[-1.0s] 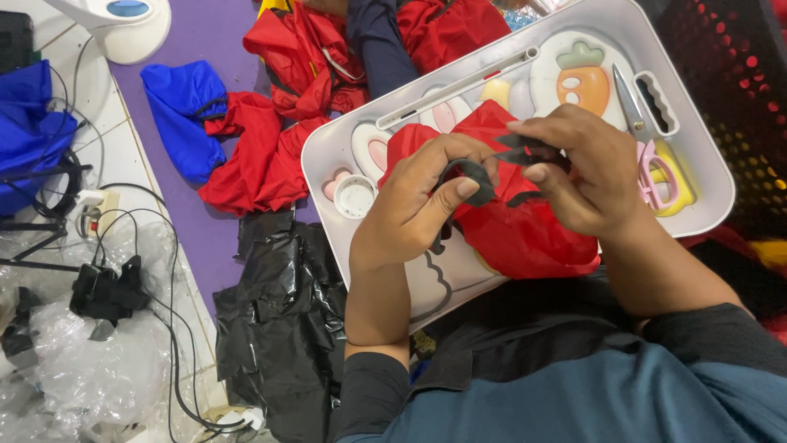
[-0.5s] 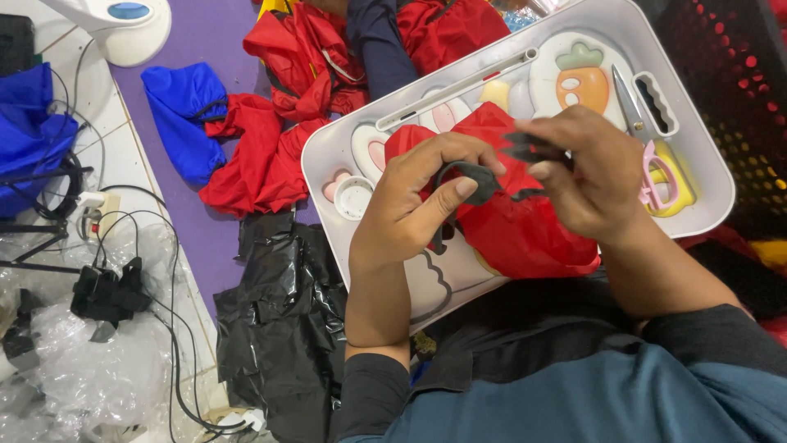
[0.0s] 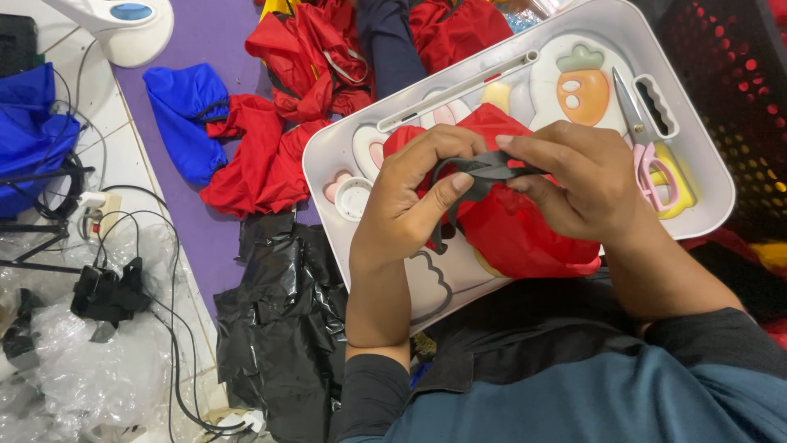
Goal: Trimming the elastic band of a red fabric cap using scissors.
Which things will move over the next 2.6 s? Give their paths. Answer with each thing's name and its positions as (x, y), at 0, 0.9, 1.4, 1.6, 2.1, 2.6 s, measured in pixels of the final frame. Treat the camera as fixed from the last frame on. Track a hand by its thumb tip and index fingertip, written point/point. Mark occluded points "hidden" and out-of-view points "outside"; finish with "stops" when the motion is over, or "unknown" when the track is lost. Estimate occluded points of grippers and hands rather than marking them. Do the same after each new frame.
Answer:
dark grey elastic band: (487, 169) (490, 163) (490, 161) (492, 160) (493, 148) (483, 146)
red fabric cap: (502, 203) (501, 197) (499, 190) (498, 187) (495, 185) (490, 178)
left hand: (467, 173)/(472, 175) (475, 165)/(478, 165) (458, 166)/(474, 165) (468, 160)/(481, 162) (481, 154)/(482, 153) (478, 152)/(473, 148)
right hand: (512, 176)/(508, 142) (507, 168)/(507, 136) (503, 176)/(508, 143) (505, 180)/(512, 145) (512, 177)/(527, 137) (494, 179)/(503, 133)

